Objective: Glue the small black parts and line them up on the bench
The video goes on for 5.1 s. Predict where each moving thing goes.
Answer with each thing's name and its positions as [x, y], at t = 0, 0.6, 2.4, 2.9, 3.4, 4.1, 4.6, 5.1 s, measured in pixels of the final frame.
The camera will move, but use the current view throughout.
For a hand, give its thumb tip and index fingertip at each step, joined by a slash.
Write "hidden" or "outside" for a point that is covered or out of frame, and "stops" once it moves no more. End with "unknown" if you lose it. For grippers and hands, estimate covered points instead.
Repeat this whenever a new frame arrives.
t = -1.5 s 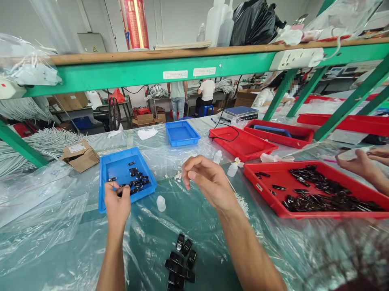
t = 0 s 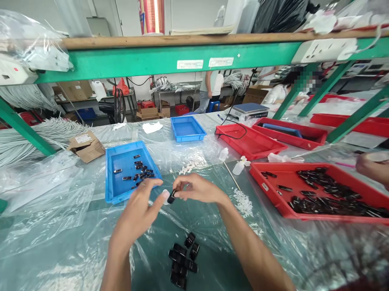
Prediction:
translucent glue bottle: [165, 196] [166, 197] hidden [197, 202] [208, 191] [199, 207] [198, 216] [200, 211]
small black plastic part: [172, 196] [152, 183] [152, 196] [151, 196] [149, 196] [153, 207] [152, 208] [157, 203]
left hand: [165, 189]/[164, 183] [155, 183]/[156, 181] [146, 199]/[156, 191] unknown
right hand: [173, 200]/[174, 197] [162, 203]/[164, 195] unknown

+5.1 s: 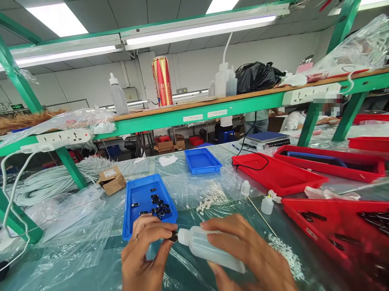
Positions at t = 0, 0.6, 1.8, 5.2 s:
translucent glue bottle: [211, 247] [209, 242] [187, 239] [187, 239]
small black plastic part: [173, 236] [172, 233] [165, 227] [168, 240]
left hand: [171, 233]/[171, 235] [170, 230]/[170, 235] [170, 225]/[160, 225] [178, 235]/[175, 237]

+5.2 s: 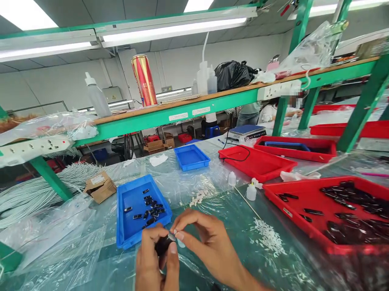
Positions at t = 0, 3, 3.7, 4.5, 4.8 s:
small black plastic part: [163, 244] [169, 242] [142, 220] hidden hidden
small black plastic part: hidden hidden [210, 249] [205, 287] [171, 222]
left hand: [172, 237]/[170, 239] [179, 234]/[173, 232] [151, 208]/[149, 216] [141, 210]/[141, 206] [170, 220]/[170, 215]
right hand: [174, 233]/[175, 234] [188, 243]/[169, 228] [208, 207]/[196, 204] [207, 285]/outside [171, 216]/[181, 218]

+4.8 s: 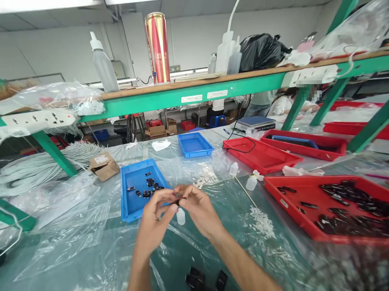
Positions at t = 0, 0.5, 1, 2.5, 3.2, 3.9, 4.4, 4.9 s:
translucent glue bottle: [181, 216] [180, 215] [181, 196] [207, 215] [212, 219] [212, 210] [207, 215] [210, 217]
small black plastic part: [176, 201] [143, 193] [142, 195] [170, 212] [173, 211] [165, 208] [169, 211] [172, 213]
left hand: [175, 200]/[175, 195] [149, 190]/[145, 190] [143, 192]/[146, 193] [165, 212]/[173, 205] [169, 213]/[176, 205] [166, 212]/[167, 203] [165, 213]/[174, 207] [167, 213]/[177, 206]
right hand: [177, 196]/[185, 199] [181, 209]/[183, 204] [186, 198]/[186, 198] [208, 222]/[207, 203] [215, 230]/[217, 203] [215, 218]/[214, 200] [206, 229]/[206, 210] [213, 227]/[208, 200]

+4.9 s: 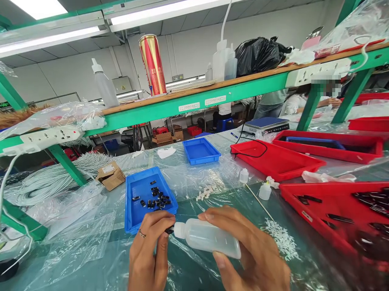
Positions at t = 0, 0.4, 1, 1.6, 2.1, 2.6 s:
translucent glue bottle: [208, 237] [210, 250] [208, 248] [181, 213] [185, 231] [185, 231]
small black plastic part: [170, 230] [171, 231] [171, 229] [160, 225] [163, 225] [166, 226]
left hand: [164, 229]/[175, 223] [165, 232]/[176, 224] [168, 230]/[176, 221] [162, 226]/[167, 221] unknown
right hand: [211, 249]/[201, 218] [214, 261]/[209, 233] [216, 261]/[205, 235] [182, 221]/[180, 211] [196, 199]/[198, 198] [196, 193]/[197, 190]

